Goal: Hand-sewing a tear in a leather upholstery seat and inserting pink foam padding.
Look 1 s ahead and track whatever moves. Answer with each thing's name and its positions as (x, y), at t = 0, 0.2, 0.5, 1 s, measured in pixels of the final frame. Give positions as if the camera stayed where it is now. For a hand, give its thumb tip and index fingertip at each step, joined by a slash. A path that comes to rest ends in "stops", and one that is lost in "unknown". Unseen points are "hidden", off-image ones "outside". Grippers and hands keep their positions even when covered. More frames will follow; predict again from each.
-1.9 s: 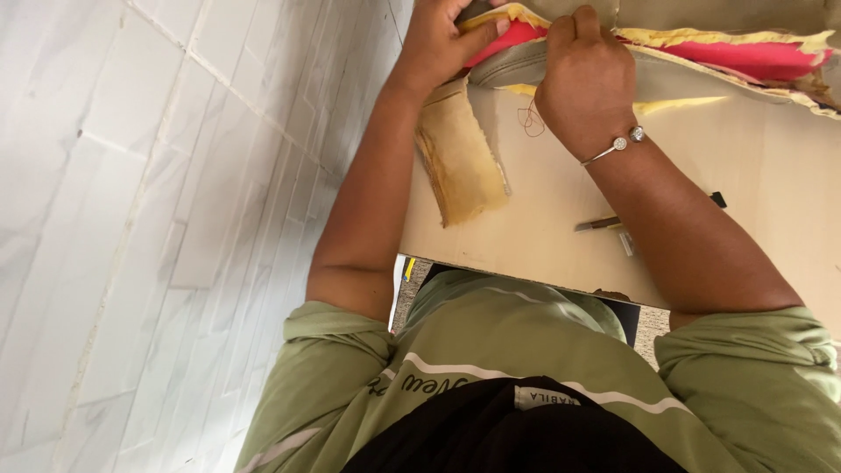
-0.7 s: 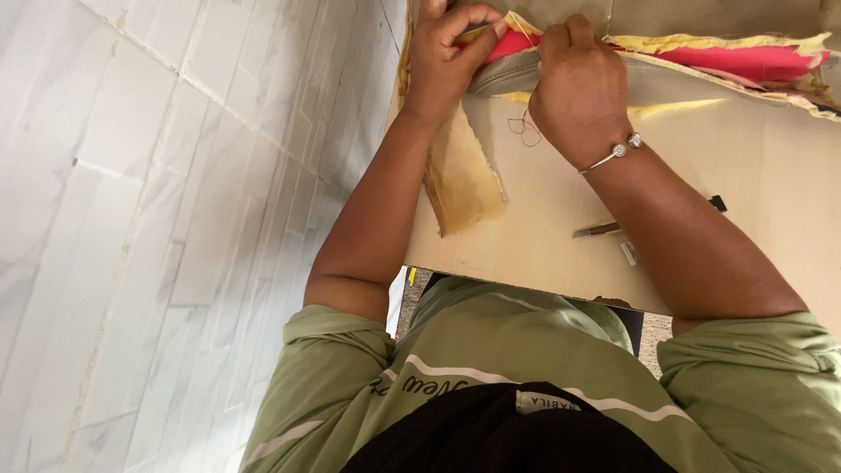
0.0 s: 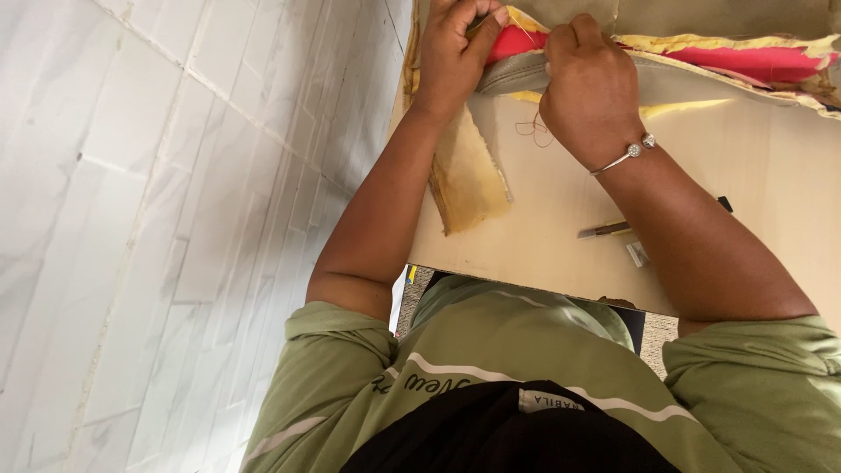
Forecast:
left hand: (500, 13)/(499, 20) (501, 13)/(499, 23) (503, 17)/(503, 20) (517, 32)/(519, 25)

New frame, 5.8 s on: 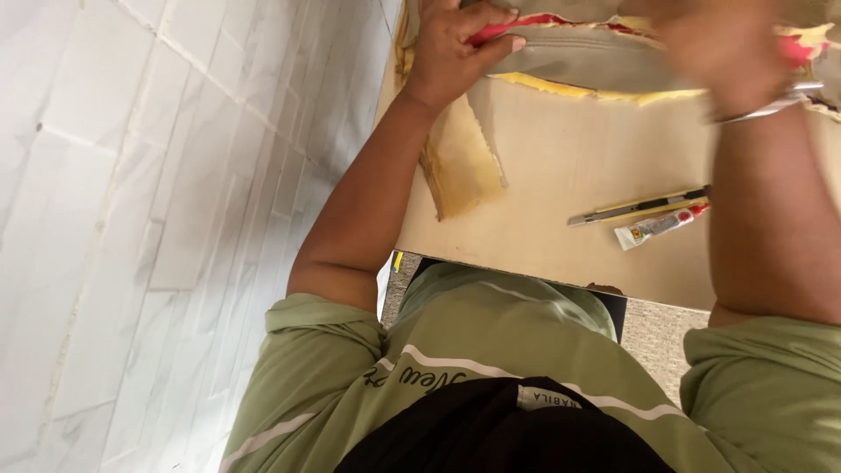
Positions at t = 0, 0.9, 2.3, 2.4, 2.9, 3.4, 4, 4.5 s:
beige leather seat cover with pink foam: (611, 46) (675, 43) (651, 46) (648, 46) (642, 49) (631, 46) stops
left hand: (521, 39)/(517, 19) (499, 47)/(503, 17) (500, 37)/(493, 49) stops
right hand: (560, 30)/(588, 24) (598, 58)/(579, 36) (579, 80)/(570, 69) (579, 79)/(571, 69) (570, 83)/(564, 73) (561, 69)/(546, 55) (558, 95)/(546, 85) (554, 100)/(544, 85)

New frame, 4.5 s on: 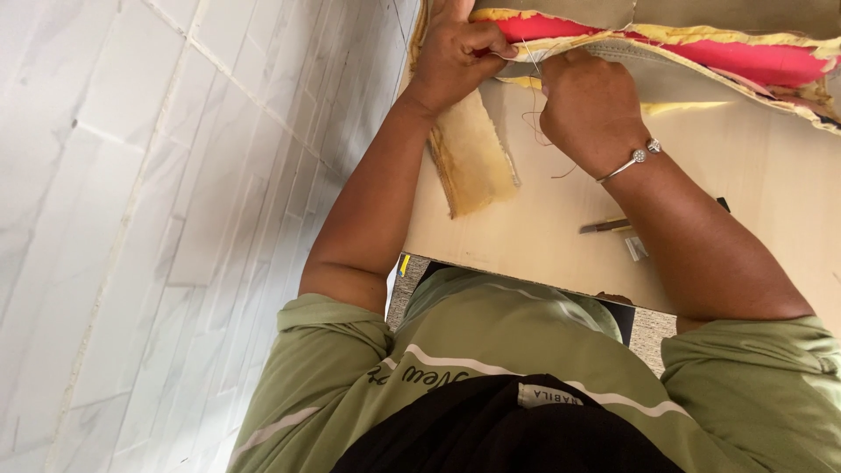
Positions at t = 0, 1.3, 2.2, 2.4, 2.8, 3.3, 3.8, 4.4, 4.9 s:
beige leather seat cover with pink foam: (641, 55) (651, 51) (641, 51) (643, 50) (641, 47) (643, 41) (646, 38) (644, 44) (654, 49)
sewing needle with thread: (532, 58) (526, 51) (527, 46) (525, 40) (521, 32) (523, 30) (520, 22) (520, 20) (524, 32)
left hand: (513, 48)/(505, 57) (513, 49)/(514, 58) (494, 20)/(496, 16) (496, 15)/(498, 6) (497, 7)/(493, 18) (513, 17)/(503, 23) (502, 7)/(501, 4) (521, 24)/(519, 22) (520, 37)/(520, 20)
right hand: (565, 106)/(554, 92) (554, 86)/(553, 86) (553, 79)/(553, 75) (545, 74)/(544, 76) (551, 67)/(543, 69) (547, 56)/(544, 57) (546, 54)/(541, 52) (545, 49)/(545, 50) (543, 63)/(554, 72)

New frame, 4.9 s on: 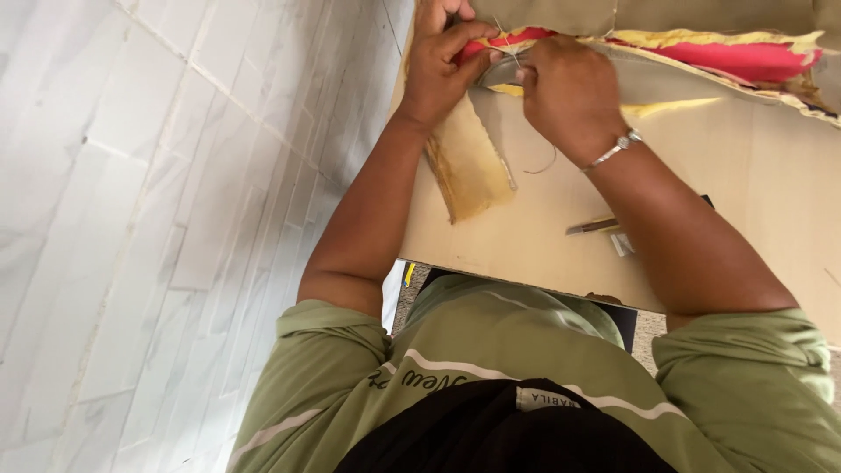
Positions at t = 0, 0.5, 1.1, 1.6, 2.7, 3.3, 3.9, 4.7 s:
beige leather seat cover with pink foam: (628, 53) (621, 48) (605, 56) (627, 49) (616, 42) (611, 47) (620, 37) (619, 40)
sewing needle with thread: (507, 42) (509, 45) (501, 35) (506, 47) (505, 35) (499, 16) (503, 30) (501, 33)
right hand: (528, 70)/(538, 78) (532, 77)/(544, 89) (518, 52)/(525, 59) (525, 75)/(541, 84) (525, 80)/(534, 81) (523, 70)/(520, 68) (516, 73)/(530, 86) (527, 77)/(527, 77)

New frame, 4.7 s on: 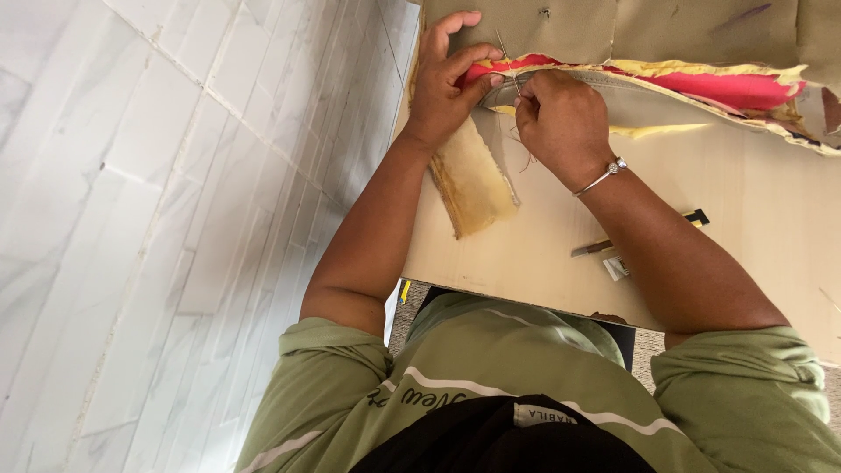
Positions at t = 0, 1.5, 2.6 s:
beige leather seat cover with pink foam: (620, 70) (642, 78) (626, 70)
left hand: (500, 71)/(501, 56) (503, 75)/(502, 62) (512, 85)/(496, 68)
right hand: (530, 102)/(530, 102) (530, 41)/(535, 52) (515, 71)/(519, 55)

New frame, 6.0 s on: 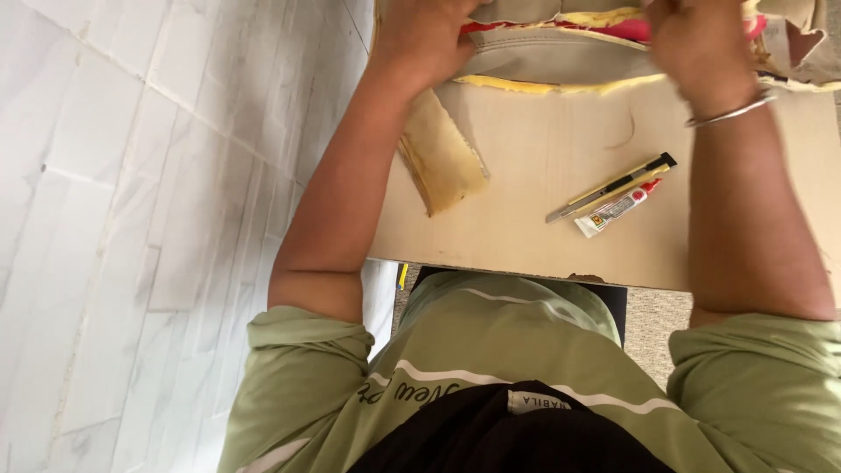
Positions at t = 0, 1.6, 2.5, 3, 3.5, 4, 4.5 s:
beige leather seat cover with pink foam: (591, 39) (609, 46) (617, 51) (622, 54) (639, 44) (625, 49) (623, 46)
sewing needle with thread: hidden hidden hidden (656, 51) (680, 6) (656, 55) (663, 52)
left hand: (456, 42)/(485, 10) (568, 36)/(575, 1) unknown

